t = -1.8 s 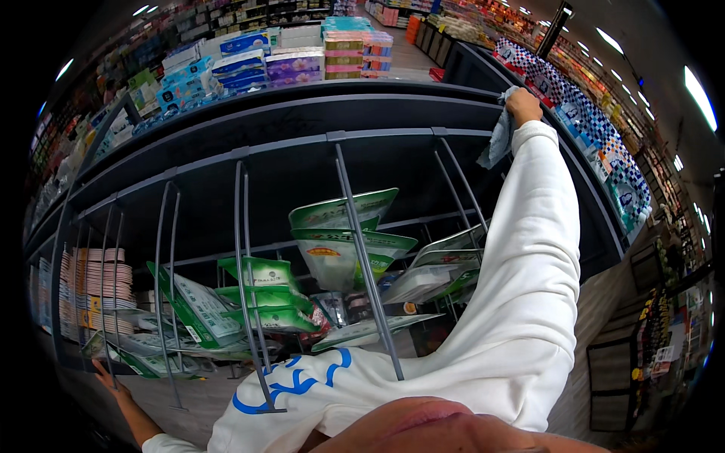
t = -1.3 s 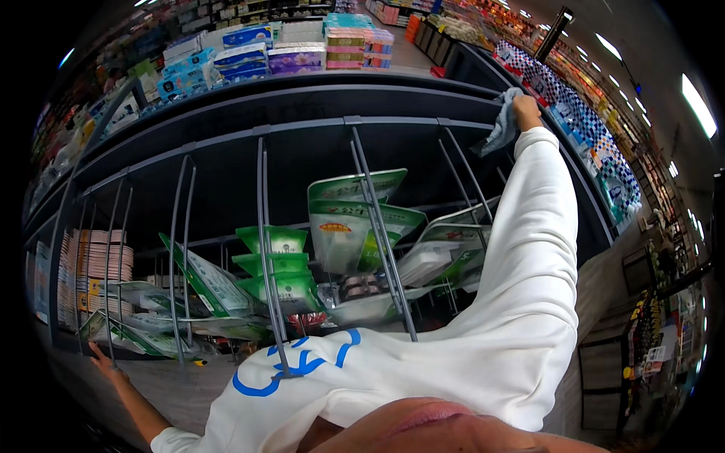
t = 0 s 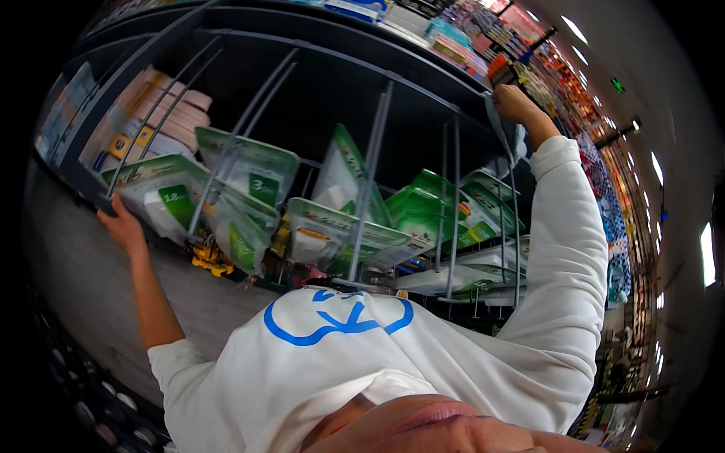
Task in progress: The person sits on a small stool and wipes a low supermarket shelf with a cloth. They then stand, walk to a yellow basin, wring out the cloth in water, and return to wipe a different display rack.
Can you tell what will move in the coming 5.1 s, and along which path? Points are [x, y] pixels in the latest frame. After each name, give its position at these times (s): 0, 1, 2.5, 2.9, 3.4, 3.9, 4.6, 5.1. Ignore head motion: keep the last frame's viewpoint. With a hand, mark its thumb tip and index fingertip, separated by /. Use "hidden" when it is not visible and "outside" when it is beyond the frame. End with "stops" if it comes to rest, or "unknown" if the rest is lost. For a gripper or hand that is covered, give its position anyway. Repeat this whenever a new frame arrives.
light blue cleaning cloth: [505, 127] [303, 28] [393, 17] [342, 69] [325, 118] [322, 128] [294, 235] [48, 189]
left hand: [114, 194]/[103, 203] [122, 195]/[115, 203] [109, 197]/[89, 203] [220, 148]/[244, 76] [191, 59]/[220, 36] [213, 45]/[207, 31] [302, 200]/[299, 113] [46, 190]/[50, 172]
right hand: [499, 105]/[497, 104] [267, 6]/[273, 3] outside outside [432, 23]/[382, 9] [409, 80]/[399, 57] [372, 358]/[301, 289] [428, 184]/[402, 120]

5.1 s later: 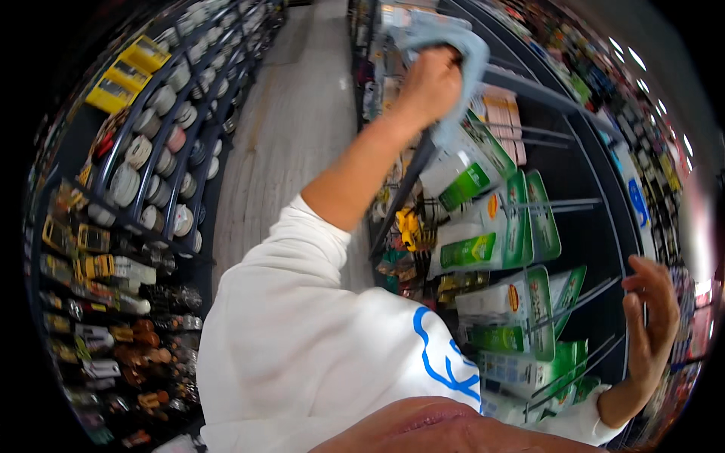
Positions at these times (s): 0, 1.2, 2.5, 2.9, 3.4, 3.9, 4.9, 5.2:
light blue cleaning cloth: [459, 62] [545, 87] [577, 100] [547, 93] [488, 77] [450, 70] [543, 96] [551, 100]
left hand: [462, 62]/[467, 60] [552, 103]/[549, 92] [584, 120]/[578, 112] [545, 102]/[548, 94] [495, 83]/[498, 72] [458, 69]/[458, 58] [550, 104]/[556, 92] [557, 107]/[565, 97]
right hand: [629, 301]/[638, 272] [632, 298]/[649, 288] [629, 315]/[649, 291] [627, 311]/[649, 288] stops

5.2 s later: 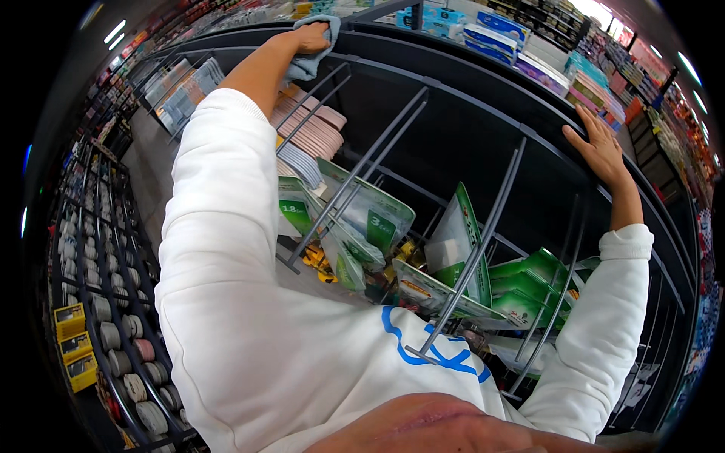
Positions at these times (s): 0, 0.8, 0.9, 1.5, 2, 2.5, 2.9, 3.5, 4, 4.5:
light blue cleaning cloth: [317, 43] [263, 79] [245, 101] [183, 180] [216, 155] [259, 208] [244, 203] [218, 177] [269, 233] [175, 230]
left hand: [327, 43]/[328, 25] [267, 84]/[268, 63] [252, 99]/[251, 76] [151, 179]/[153, 163] [207, 148]/[185, 145] [264, 203]/[247, 199] [249, 198]/[239, 189] [229, 178]/[217, 170] [277, 228]/[266, 226] [184, 240]/[196, 228]

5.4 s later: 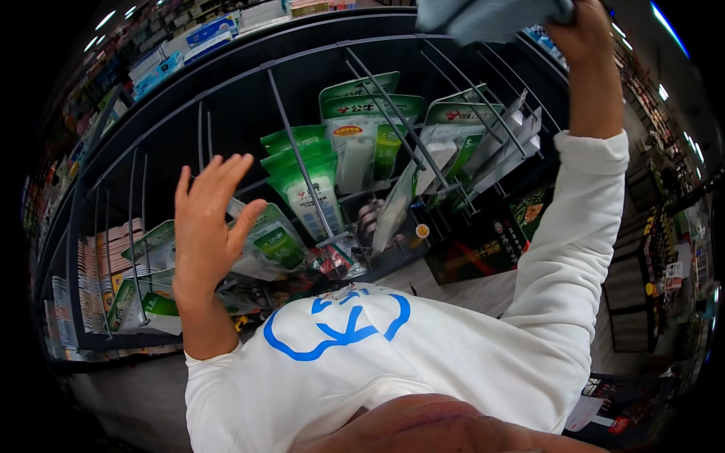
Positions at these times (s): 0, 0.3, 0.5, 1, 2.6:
light blue cleaning cloth: [489, 16] [505, 12] [430, 22] [466, 40] [420, 5]
left hand: [257, 201]/[247, 160] [264, 211]/[259, 175] [263, 209]/[258, 176] [265, 213]/[258, 182] [264, 217]/[259, 188]
right hand: outside outside [426, 13]/[425, 18] [460, 41]/[465, 39] [419, 11]/[422, 9]

